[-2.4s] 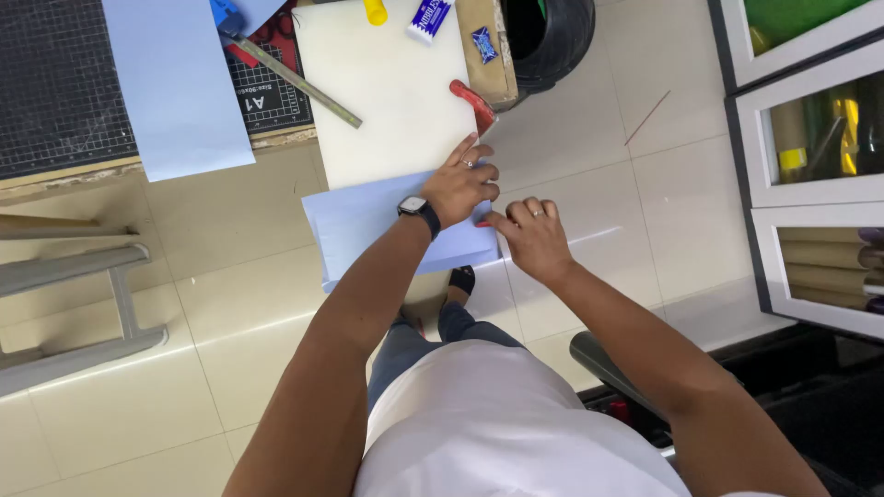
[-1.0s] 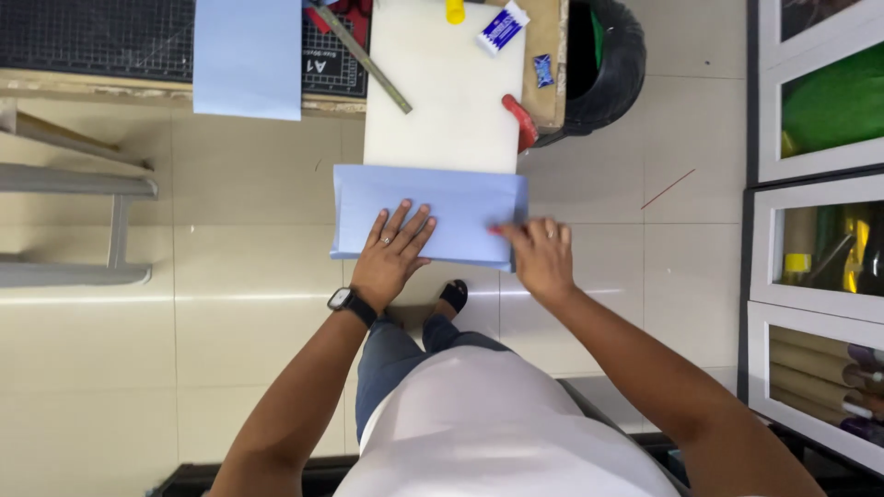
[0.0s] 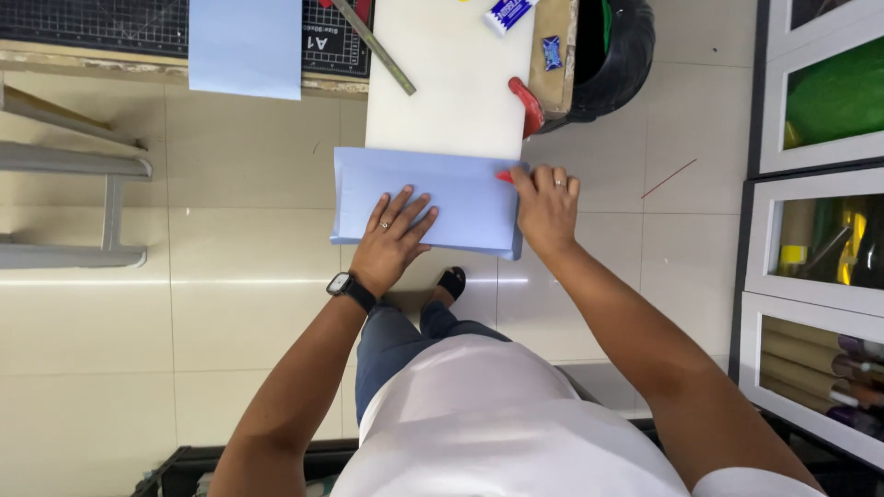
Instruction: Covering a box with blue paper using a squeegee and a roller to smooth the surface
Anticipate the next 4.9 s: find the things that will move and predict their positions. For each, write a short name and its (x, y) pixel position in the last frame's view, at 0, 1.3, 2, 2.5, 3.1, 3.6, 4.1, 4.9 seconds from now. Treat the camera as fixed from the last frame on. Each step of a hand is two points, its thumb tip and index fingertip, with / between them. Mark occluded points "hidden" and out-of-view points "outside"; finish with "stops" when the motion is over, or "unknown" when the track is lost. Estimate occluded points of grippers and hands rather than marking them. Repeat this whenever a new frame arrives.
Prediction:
small red squeegee: (507, 177) (522, 179) (496, 171) (403, 165) (457, 222) (388, 159) (385, 160) (525, 184)
box covered in blue paper: (428, 202) (429, 201) (425, 200) (422, 200) (443, 197) (448, 198) (444, 194) (441, 203)
left hand: (433, 245)/(440, 210) (432, 245)/(438, 210) (412, 244)/(410, 206) (412, 248)/(407, 209) (408, 248)/(348, 193) (406, 249)/(357, 194) (407, 248)/(359, 192) (391, 243)/(359, 192)
right hand: (523, 185)/(514, 173) (536, 191)/(532, 177) (507, 182)/(500, 165) (418, 174)/(408, 157) (471, 228)/(459, 214) (404, 168)/(390, 148) (401, 170)/(390, 148) (524, 200)/(541, 164)

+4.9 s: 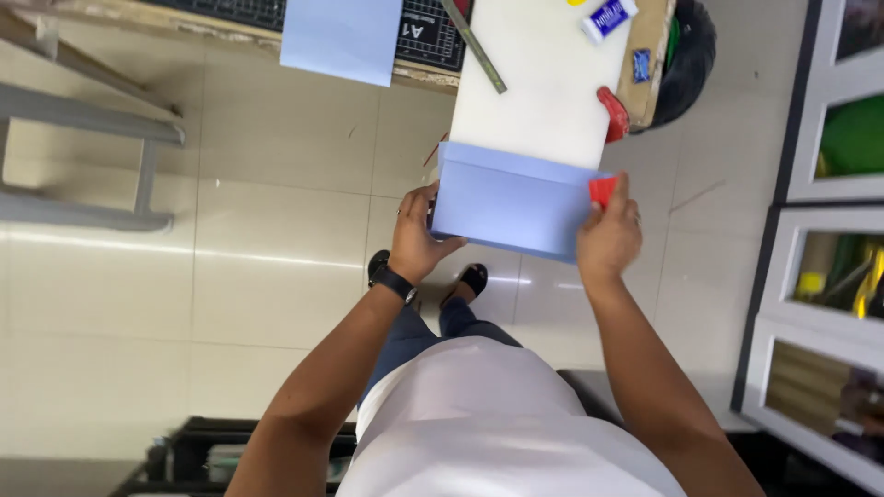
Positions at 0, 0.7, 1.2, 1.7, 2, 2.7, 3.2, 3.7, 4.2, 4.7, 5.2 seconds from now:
small red squeegee: (602, 191) (447, 161) (495, 175) (575, 221) (478, 205) (573, 221) (556, 215) (576, 215) (479, 204) (569, 218) (550, 214)
left hand: (463, 239)/(437, 185) (422, 214)/(422, 177) (417, 197)/(422, 179) (418, 194)/(422, 177) (424, 191)/(424, 174) stops
right hand: (598, 206)/(625, 173) (449, 185)/(461, 147) (495, 201)/(507, 172) (570, 244)/(592, 232) (483, 230)/(487, 194) (563, 237)/(593, 213) (552, 237)/(575, 205) (567, 233)/(593, 211) (476, 234)/(489, 195) (559, 233)/(589, 208) (547, 235)/(569, 203)

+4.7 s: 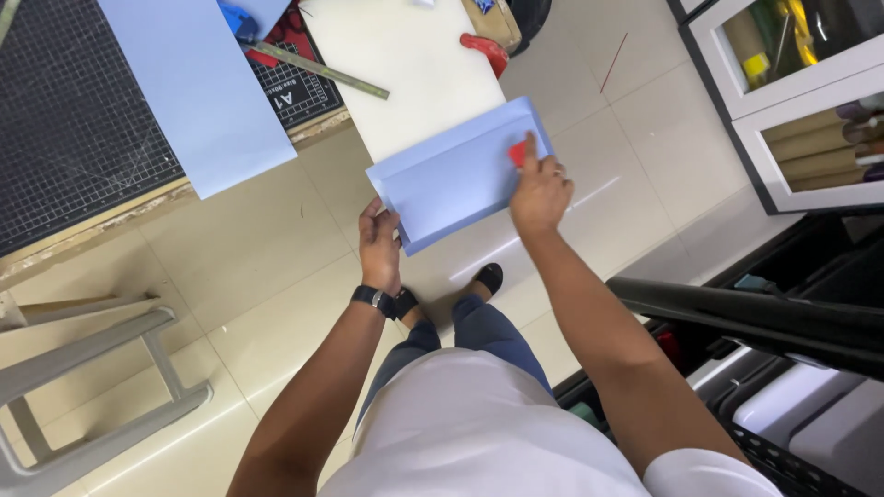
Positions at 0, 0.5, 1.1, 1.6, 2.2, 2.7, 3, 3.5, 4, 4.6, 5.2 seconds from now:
small red squeegee: (521, 153) (504, 160) (421, 211) (457, 193) (523, 171) (426, 221) (409, 224) (408, 227) (432, 213) (531, 143) (404, 171)
right hand: (522, 171)/(531, 134) (513, 179)/(512, 142) (437, 225)/(423, 192) (472, 211)/(462, 188) (521, 186)/(544, 171) (445, 241)/(426, 210) (427, 241)/(408, 209) (430, 244)/(409, 214) (451, 237)/(426, 207) (531, 159)/(545, 124) (418, 191)/(405, 154)

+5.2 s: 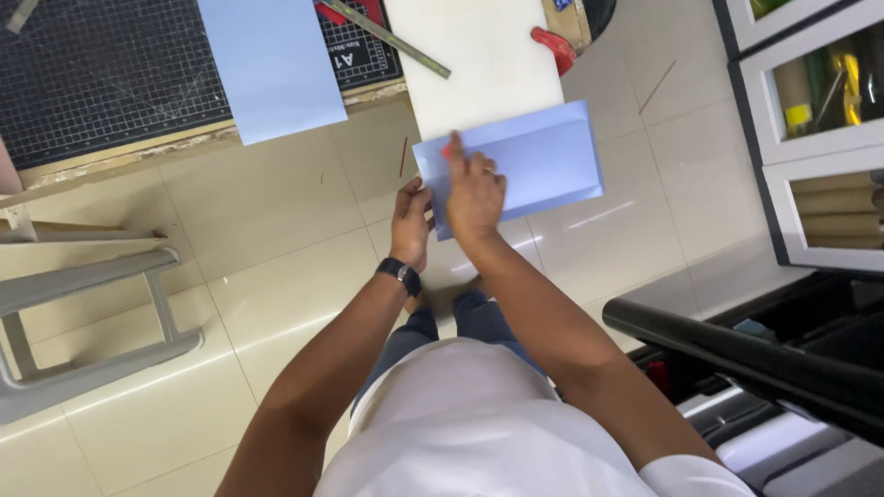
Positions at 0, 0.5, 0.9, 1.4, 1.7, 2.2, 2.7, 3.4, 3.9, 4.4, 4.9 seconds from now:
small red squeegee: (450, 152) (434, 162) (437, 193) (425, 165) (442, 202) (437, 185) (444, 217) (449, 226) (451, 220) (463, 222) (466, 224)
right hand: (459, 175)/(455, 135) (449, 177)/(436, 142) (459, 194)/(434, 187) (446, 169)/(424, 158) (460, 203)/(443, 196) (458, 192)/(441, 183) (465, 217)/(449, 212) (467, 225)/(454, 222) (467, 218)/(454, 216) (469, 217)/(460, 221) (471, 219)/(462, 224)

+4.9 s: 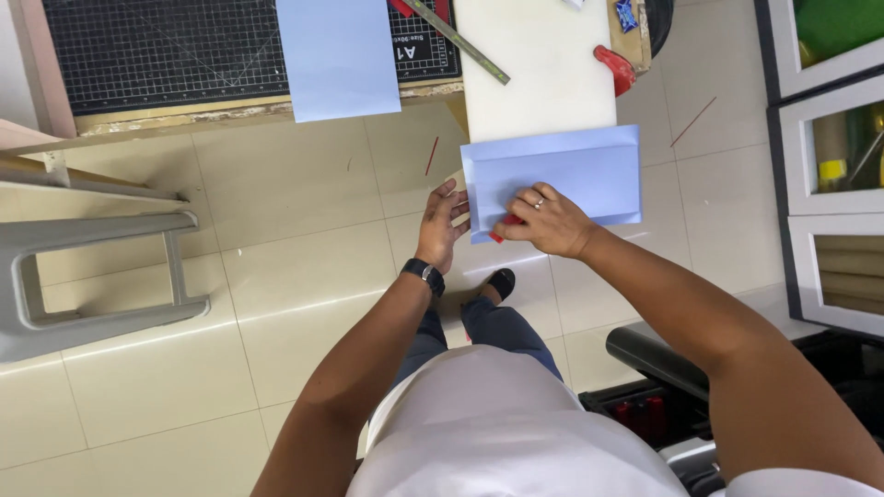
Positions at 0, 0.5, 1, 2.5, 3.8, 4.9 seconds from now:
small red squeegee: (503, 229) (487, 227) (504, 170) (475, 174) (483, 218) (635, 170)
right hand: (509, 225)/(498, 228) (491, 224)/(481, 227) (515, 180)/(503, 160) (494, 186)/(471, 167) (501, 226)/(481, 211) (626, 185)/(659, 158)

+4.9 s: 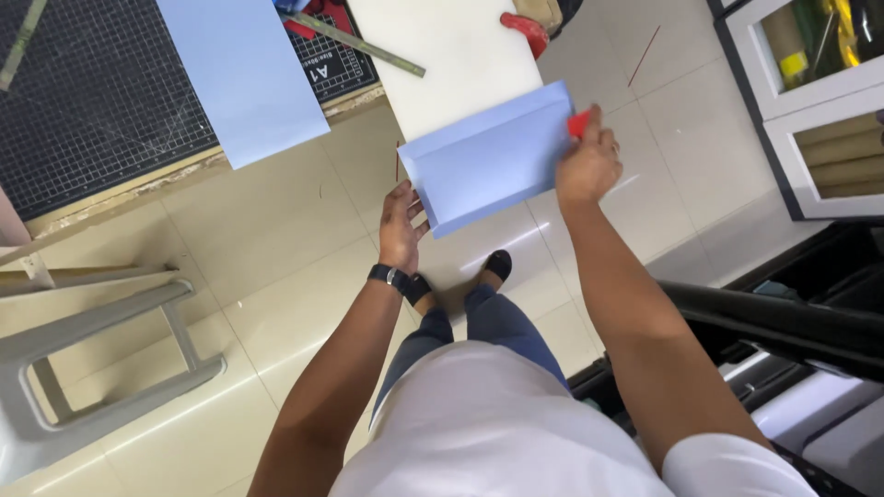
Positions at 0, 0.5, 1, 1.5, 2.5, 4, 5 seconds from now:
small red squeegee: (579, 126) (547, 155) (482, 183) (437, 212) (566, 160) (557, 171) (547, 140)
left hand: (408, 191)/(410, 182) (414, 185)/(409, 179) (412, 187)/(407, 181) (420, 186)/(405, 178) (484, 210)/(477, 171) (473, 216)/(458, 177) (474, 216)/(431, 166)
right hand: (575, 142)/(598, 108) (551, 181)/(549, 168) (493, 213)/(485, 186) (454, 233)/(439, 199) (571, 180)/(575, 145) (572, 192)/(561, 159) (552, 157)/(556, 135)

